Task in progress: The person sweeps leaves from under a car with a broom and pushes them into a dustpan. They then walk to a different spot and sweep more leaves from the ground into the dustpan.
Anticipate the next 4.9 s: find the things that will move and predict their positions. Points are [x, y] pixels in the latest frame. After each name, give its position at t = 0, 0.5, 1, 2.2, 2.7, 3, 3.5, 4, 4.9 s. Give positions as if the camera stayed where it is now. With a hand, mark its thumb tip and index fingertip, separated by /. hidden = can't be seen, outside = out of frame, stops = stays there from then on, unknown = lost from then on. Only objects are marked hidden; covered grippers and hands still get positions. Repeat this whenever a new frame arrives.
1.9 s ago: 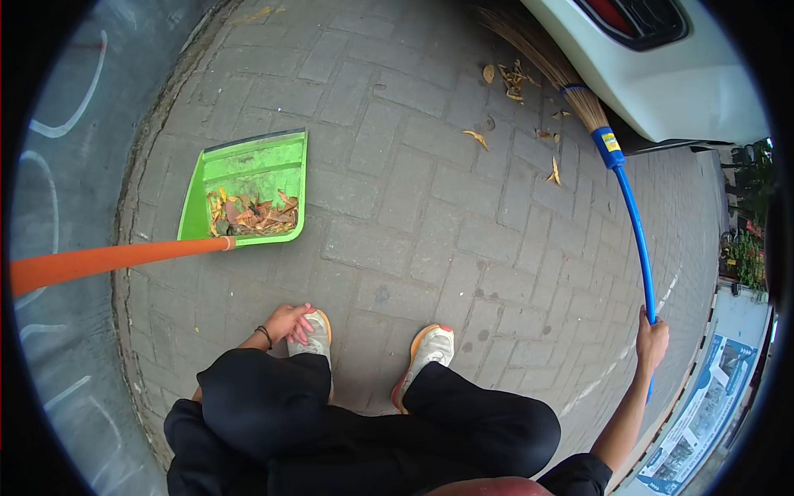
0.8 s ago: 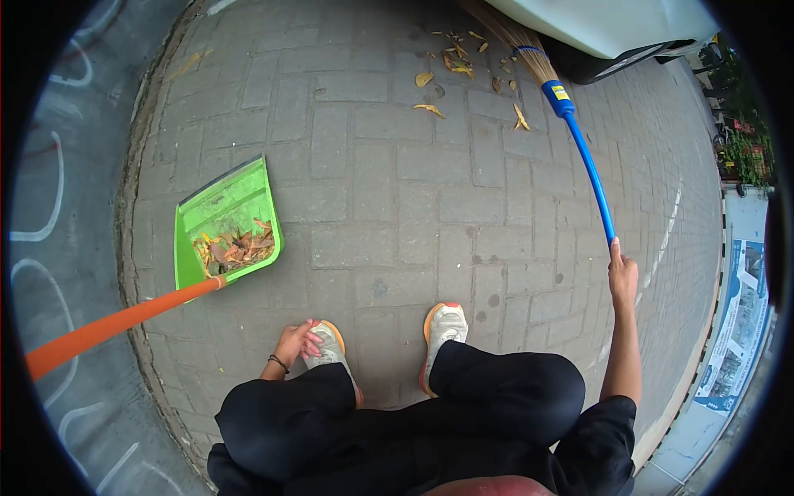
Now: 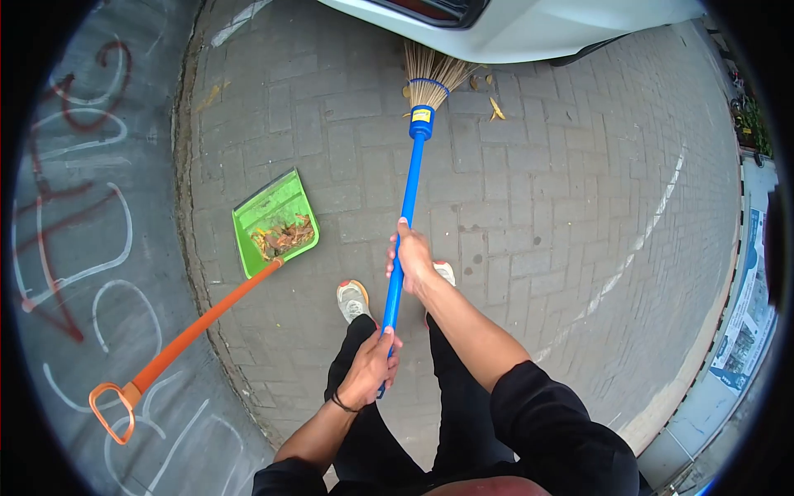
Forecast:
straw broom with blue handle: [418, 146] [448, 111] [382, 234] [444, 175] [363, 165] [342, 209] [332, 177] [276, 224] [255, 176]
pile of dry leaves: [424, 85] [424, 85] [433, 82] [382, 124] stops
left hand: [389, 330]/[399, 346] [425, 294]/[429, 310] [328, 451]/[324, 451] [378, 398]/[364, 374] [314, 456]/[293, 421] [301, 441]/[282, 407] [302, 424]/[284, 389] [271, 478]/[250, 445] [304, 434]/[293, 406]
right hand: [403, 219]/[395, 240] [445, 152]/[433, 172] [338, 319]/[346, 333] [422, 235]/[425, 239] [352, 258]/[362, 256] [364, 267]/[371, 271] [362, 235]/[369, 240] [295, 304]/[306, 308] [301, 221]/[307, 240]

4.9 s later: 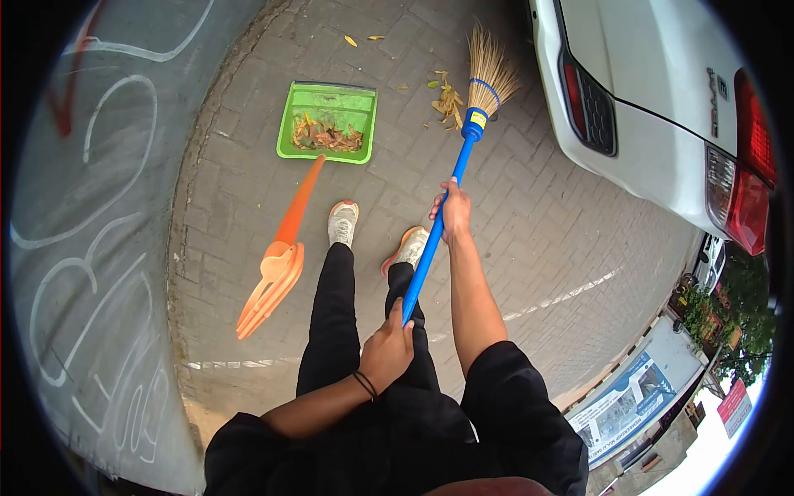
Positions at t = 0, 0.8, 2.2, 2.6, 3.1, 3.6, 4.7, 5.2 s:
straw broom with blue handle: [470, 140] [414, 82] [442, 228] [506, 226] [411, 286] [513, 184] [370, 199] [465, 244]
green dustpan with orange handle: [326, 129] [326, 129] [335, 152] [333, 155] [322, 158] [309, 167] [297, 185] [293, 181]
pile of dry leaves: [447, 103] [447, 103] [428, 130] [355, 164] [341, 176] [318, 188] [278, 215] [275, 214]
left hand: [409, 325]/[399, 301] [267, 192]/[321, 191] [314, 215]/[315, 224] [309, 228]/[307, 240] [290, 231]/[291, 239] [268, 252]/[270, 258] [249, 281]/[251, 287] [245, 285]/[246, 294]
right hand: [455, 178]/[442, 188] [438, 161]/[432, 176] [452, 348]/[463, 343] [503, 343]/[513, 339] [437, 402]/[448, 396] [497, 287]/[507, 283] [416, 302]/[424, 296] [493, 374]/[506, 367]

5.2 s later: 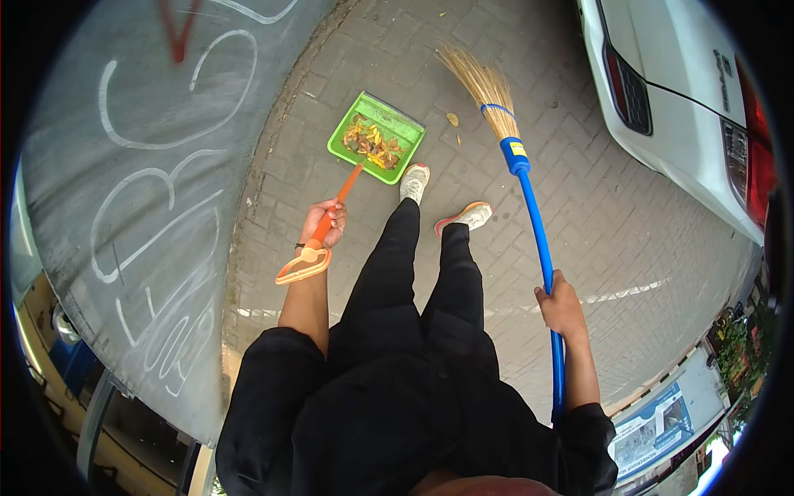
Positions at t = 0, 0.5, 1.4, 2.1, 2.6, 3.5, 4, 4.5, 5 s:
straw broom with blue handle: [522, 174] [515, 202] [500, 210] [479, 216] [462, 215] [465, 124] [453, 254] [401, 403] [338, 360]
left hand: [336, 198]/[336, 204] [333, 177]/[334, 183] [334, 183]/[335, 189] [327, 183]/[328, 187] [320, 187]/[320, 194] [326, 185]/[328, 190] [314, 188]/[332, 195] [315, 285]/[310, 266] [231, 282]/[235, 272]
right hand: [540, 291]/[552, 288] [542, 307]/[550, 299] [504, 322]/[511, 326] [489, 331]/[498, 332] [487, 332]/[497, 331] [530, 244]/[546, 229] [442, 339]/[451, 340] [358, 408]/[356, 407] [322, 343]/[319, 345]

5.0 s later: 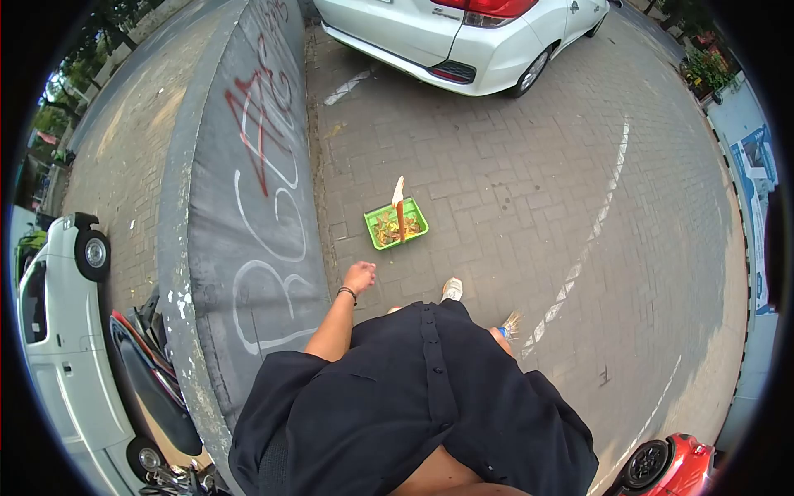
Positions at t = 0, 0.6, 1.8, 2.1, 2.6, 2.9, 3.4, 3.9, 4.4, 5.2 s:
straw broom with blue handle: [504, 331] [449, 280] [393, 216] [398, 214] [415, 169] [380, 110] [348, 67] [354, 63] [359, 65] [372, 103]
left hand: [374, 265]/[374, 268] [180, 187]/[162, 181] [172, 183]/[164, 177] [175, 183]/[168, 176] [181, 184]/[175, 176] [190, 120]/[181, 110] [216, 58]/[203, 57] [226, 55]/[211, 51] [214, 60]/[197, 61] [266, 111]/[259, 106]
right hand: [481, 331]/[480, 336] [444, 279]/[446, 282] [420, 255]/[422, 264] [418, 252]/[419, 263] [432, 204]/[437, 211] [410, 146]/[416, 153] [365, 87]/[369, 92] [365, 79]/[367, 84] [371, 74]/[370, 80] [383, 114]/[382, 118]

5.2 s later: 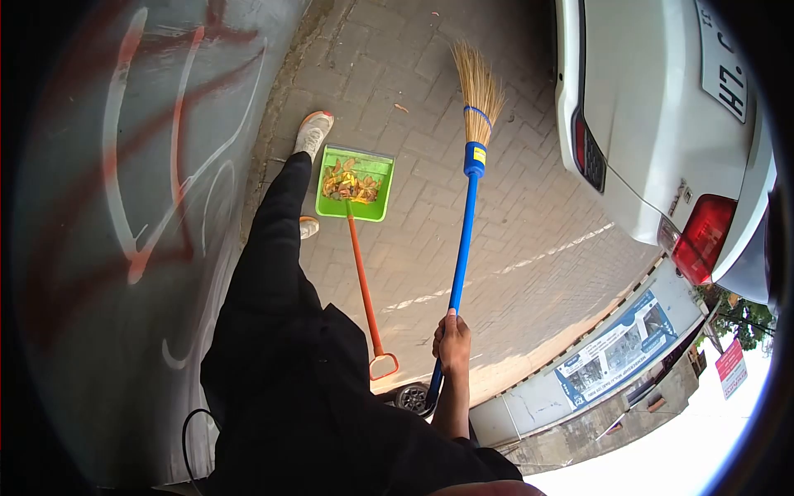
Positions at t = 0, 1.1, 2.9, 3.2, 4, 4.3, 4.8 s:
straw broom with blue handle: [474, 177] [500, 178] hidden [399, 328] [378, 337] [372, 326] [360, 339]
left hand: [198, 129]/[176, 74] [330, 124]/[331, 113] unknown
right hand: [456, 309]/[446, 326] [479, 284]/[467, 300] unknown

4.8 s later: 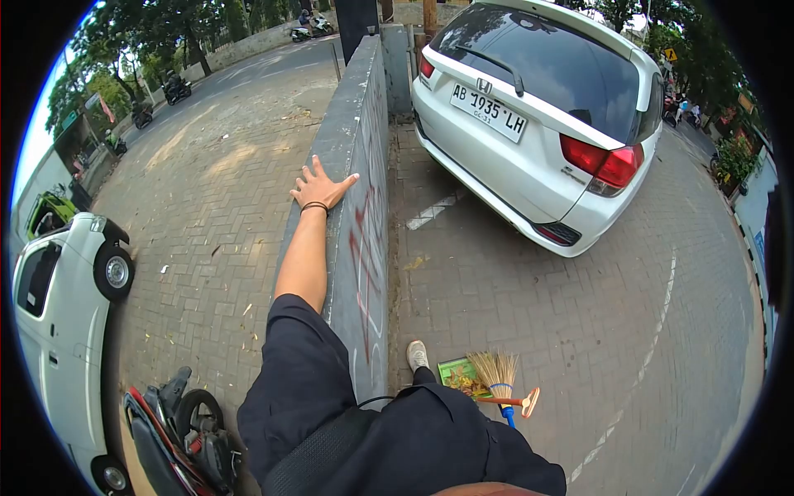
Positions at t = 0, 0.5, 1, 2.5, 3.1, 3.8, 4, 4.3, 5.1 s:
straw broom with blue handle: [507, 410] [512, 413] [520, 415] [544, 411] [550, 408] [565, 389] [557, 385] [543, 393] [526, 321]
right hand: [524, 455]/[519, 459] [519, 462]/[516, 465] [531, 451]/[526, 461] [532, 458]/[525, 466] [534, 452]/[532, 466] [548, 438]/[539, 449] [538, 439]/[531, 448] [518, 454]/[516, 463] [545, 380]/[545, 395]

